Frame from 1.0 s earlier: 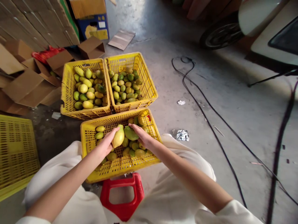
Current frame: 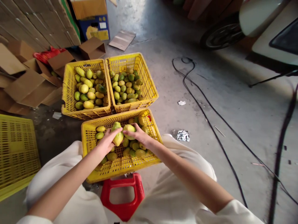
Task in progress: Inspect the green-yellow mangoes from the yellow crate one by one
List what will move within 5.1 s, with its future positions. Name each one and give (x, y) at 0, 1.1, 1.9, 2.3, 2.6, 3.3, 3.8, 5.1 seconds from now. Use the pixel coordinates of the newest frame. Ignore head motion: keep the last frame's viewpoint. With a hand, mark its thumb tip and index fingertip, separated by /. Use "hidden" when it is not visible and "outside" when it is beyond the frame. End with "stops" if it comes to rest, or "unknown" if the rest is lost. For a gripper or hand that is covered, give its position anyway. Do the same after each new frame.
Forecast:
yellow mango with green end: (117, 135) (95, 111) hidden hidden hidden hidden hidden hidden
light green-yellow mango: (99, 136) (99, 136) (99, 136) hidden hidden hidden (115, 160) (116, 137)
yellow mango with brown blemish: (101, 129) (101, 129) (101, 129) (101, 129) (100, 128) (108, 126) (128, 139) (136, 135)
left hand: (123, 129)/(118, 127) (86, 110)/(95, 108) (102, 144)/(101, 141) (105, 133)/(101, 128) (105, 134)/(103, 128) (111, 133)/(110, 125) (122, 146)/(125, 134) (117, 126)/(115, 128)
right hand: (121, 134)/(127, 127) (144, 110)/(134, 111) (143, 125)/(141, 124) (144, 129)/(145, 132) (148, 128)/(146, 134) (144, 128)/(143, 135) (124, 147)/(124, 135) (131, 121)/(131, 127)

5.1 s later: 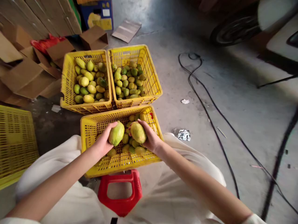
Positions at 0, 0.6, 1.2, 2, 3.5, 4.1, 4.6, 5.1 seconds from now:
left hand: (118, 122)/(116, 124) (116, 124)/(118, 123) (121, 127)/(123, 127) (124, 127)/(122, 125) (114, 122)/(121, 121) (114, 121)/(121, 120) (121, 125)/(119, 123) (115, 122)/(121, 123)

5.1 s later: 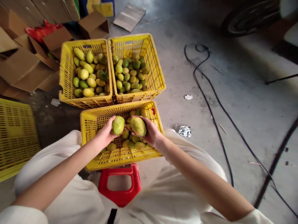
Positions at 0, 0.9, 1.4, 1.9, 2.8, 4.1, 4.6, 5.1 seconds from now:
left hand: (116, 117)/(121, 118) (123, 122)/(120, 120) (116, 119)/(122, 117) (116, 119)/(122, 115) (113, 115)/(114, 114) (117, 118)/(117, 119) (122, 121)/(118, 120) (116, 119)/(117, 121)

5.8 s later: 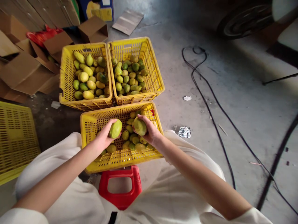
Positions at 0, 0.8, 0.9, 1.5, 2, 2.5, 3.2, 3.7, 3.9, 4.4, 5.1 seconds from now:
light green-yellow mango: (115, 129) (117, 130) (118, 130) (117, 128) (118, 133) (117, 130) (120, 138) (110, 120) (91, 85) (96, 92) (96, 92)
yellow mango with brown blemish: (140, 126) (140, 125) (140, 125) (138, 125) (139, 127) (140, 128) (133, 76) (122, 74) stops
left hand: (116, 120)/(117, 122) (122, 123)/(121, 123) (124, 124)/(120, 123) (121, 121)/(118, 120) (123, 126)/(120, 126) (121, 123)/(119, 123) (123, 129)/(120, 131) (105, 116)/(107, 114) (75, 98)/(86, 93) (94, 116)/(96, 115) (109, 136)/(109, 130)
right hand: (136, 115)/(139, 117) (136, 115)/(140, 118) (136, 117)/(140, 119) (134, 116)/(137, 119) (137, 116)/(138, 121) (134, 117)/(134, 120) (158, 99)/(150, 94) (150, 105)/(146, 105) (150, 106)/(146, 106) (147, 117)/(146, 115) (155, 129)/(155, 131)

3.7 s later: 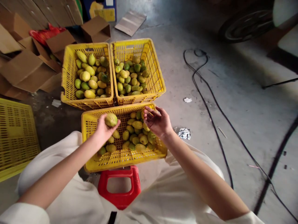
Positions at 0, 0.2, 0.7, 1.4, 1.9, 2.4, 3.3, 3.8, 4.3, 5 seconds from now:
light green-yellow mango: (111, 120) (93, 85) (98, 92) stops
ridged yellow-green mango: (101, 134) (101, 134) (101, 134) hidden hidden (113, 137) (111, 138) (115, 131) (121, 131) (116, 129)
ridged green mango: hidden (102, 142) (102, 142) hidden hidden (121, 126) (144, 142) (137, 138) (138, 136) (139, 133)
left hand: (107, 115)/(109, 114) (78, 97)/(89, 92) (95, 115)/(98, 114) (110, 135)/(109, 130) (110, 135)/(108, 130) (121, 124)/(121, 130) (111, 127)/(112, 126) (111, 120)/(116, 122) (120, 124)/(121, 123) (114, 118)/(117, 118)
right hand: (152, 106)/(148, 106) (151, 107)/(148, 107) (149, 118)/(148, 116) (156, 130)/(156, 132) (154, 126)/(152, 132) (149, 128)/(147, 129) (143, 123)/(140, 126) (131, 123)/(133, 124) unknown

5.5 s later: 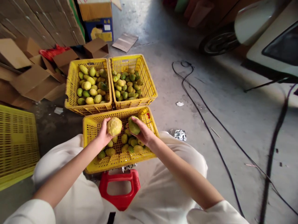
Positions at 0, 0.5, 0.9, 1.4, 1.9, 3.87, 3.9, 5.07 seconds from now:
ridged yellow-green mango: (115, 126) (117, 128) (119, 129) (120, 128) (119, 130) (117, 130) (117, 130) (120, 129)
left hand: (110, 119)/(117, 118) (115, 120)/(119, 119) (124, 123)/(121, 123) (124, 122)/(122, 122) (122, 125)/(122, 124) (114, 122)/(118, 122) (114, 122)/(118, 122) (116, 122)/(122, 120)
right hand: (128, 117)/(131, 119) (128, 119)/(128, 120) (123, 126)/(128, 122) (124, 125)/(129, 120) (122, 126)/(128, 123) (126, 120)/(131, 120) (126, 120)/(131, 120) (129, 116)/(130, 118)

